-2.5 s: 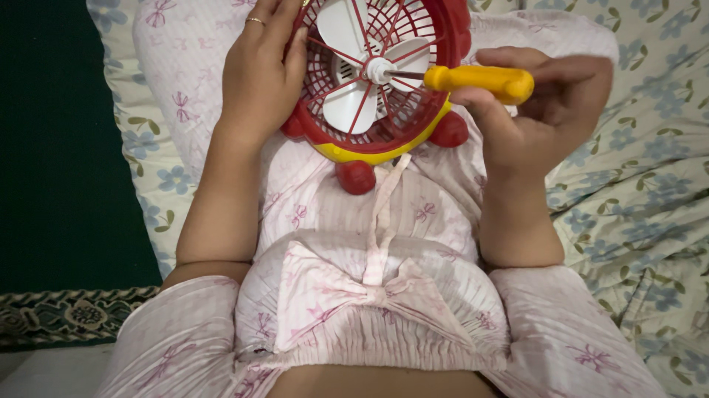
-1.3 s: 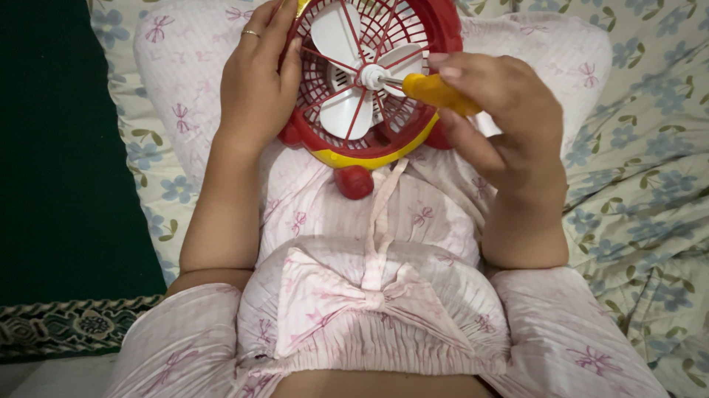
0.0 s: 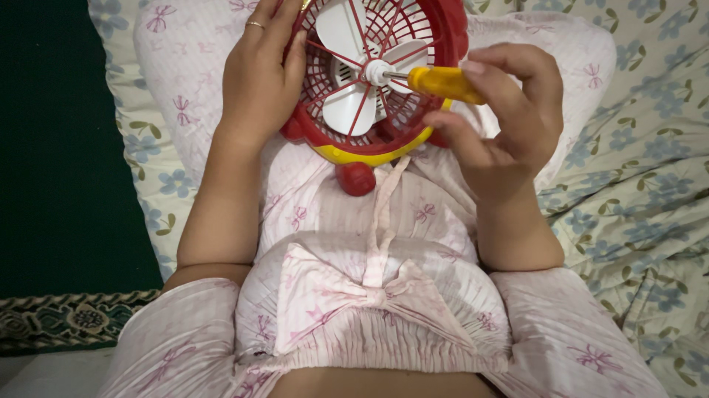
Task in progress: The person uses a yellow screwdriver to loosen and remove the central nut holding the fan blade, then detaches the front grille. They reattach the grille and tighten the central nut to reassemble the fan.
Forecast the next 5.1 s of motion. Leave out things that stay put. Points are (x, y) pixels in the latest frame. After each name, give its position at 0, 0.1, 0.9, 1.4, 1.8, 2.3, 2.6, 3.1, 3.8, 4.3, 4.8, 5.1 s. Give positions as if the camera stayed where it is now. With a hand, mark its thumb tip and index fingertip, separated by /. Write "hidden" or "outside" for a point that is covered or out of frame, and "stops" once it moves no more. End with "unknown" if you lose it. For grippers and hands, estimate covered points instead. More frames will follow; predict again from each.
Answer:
yellow screwdriver: (441, 83) (442, 82) (447, 80) (441, 81) (444, 78) (455, 75) (471, 70) (459, 65) (443, 75) (427, 95) (432, 91) (434, 91)
right hand: (440, 99)/(474, 63) (436, 97)/(471, 65) (440, 101)/(472, 62) (448, 97)/(483, 55) (440, 110)/(480, 68) (482, 93)/(511, 59) (503, 86)/(536, 53) (486, 81)/(518, 43) (445, 90)/(462, 75) (435, 107)/(442, 98) (444, 99)/(454, 88) (442, 101)/(455, 89)

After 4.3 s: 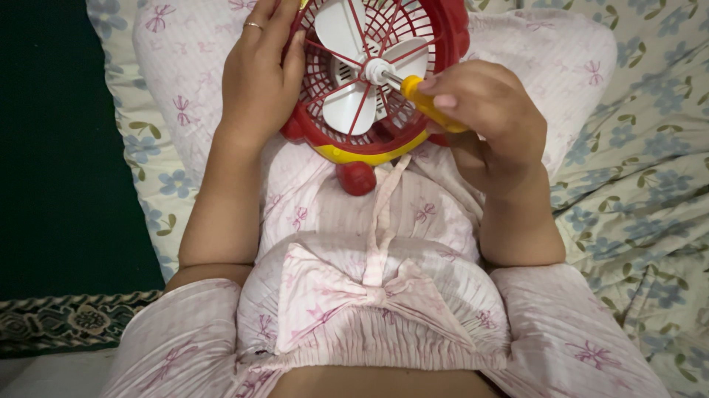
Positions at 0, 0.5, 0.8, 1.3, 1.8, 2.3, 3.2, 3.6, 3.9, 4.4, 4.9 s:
yellow screwdriver: (427, 97) (431, 93) (433, 93) (441, 69) (444, 78) (444, 78) (443, 70) (444, 78) (441, 78) (447, 73) (450, 72)
right hand: (434, 108)/(441, 100) (444, 100)/(454, 91) (442, 103)/(455, 92) (453, 84)/(482, 34) (458, 91)/(499, 44) (455, 93)/(492, 41) (461, 92)/(471, 59) (450, 94)/(495, 41) (440, 89)/(485, 43) (451, 92)/(483, 46) (454, 88)/(505, 31)

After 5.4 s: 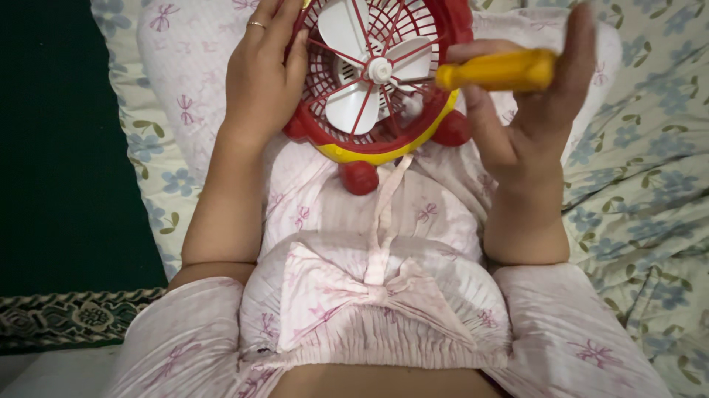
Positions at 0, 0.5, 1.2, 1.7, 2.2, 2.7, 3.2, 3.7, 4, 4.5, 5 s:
red and yellow Iron Man fan: (373, 72) (370, 67) (373, 58) outside outside outside outside outside outside outside outside
yellow screwdriver: (479, 73) (554, 15) hidden hidden outside stops
left hand: (302, 35)/outside (295, 37)/outside (297, 35)/outside (284, 5)/outside outside (393, 65)/(415, 70) outside outside outside outside outside
right hand: (465, 86)/(565, 30) (593, 25)/outside (480, 16)/(481, 3) outside outside outside outside outside outside outside outside

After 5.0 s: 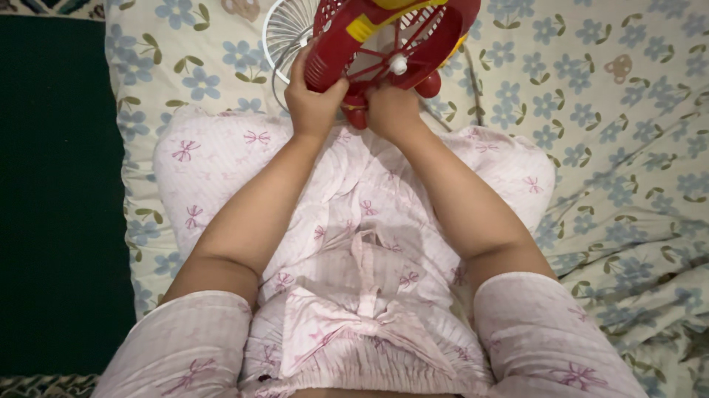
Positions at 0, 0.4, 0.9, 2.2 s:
red and yellow Iron Man fan: (384, 50) (383, 46) (369, 43) (350, 161)
round white fan grille: (301, 39) (301, 39) (301, 39) outside
left hand: (339, 78)/(313, 40) (338, 72)/(311, 41) (327, 67)/(298, 43) (292, 173)/(290, 151)
right hand: (369, 105)/(369, 95) (369, 111)/(369, 90) (410, 100)/(411, 87) (497, 13)/(491, 10)

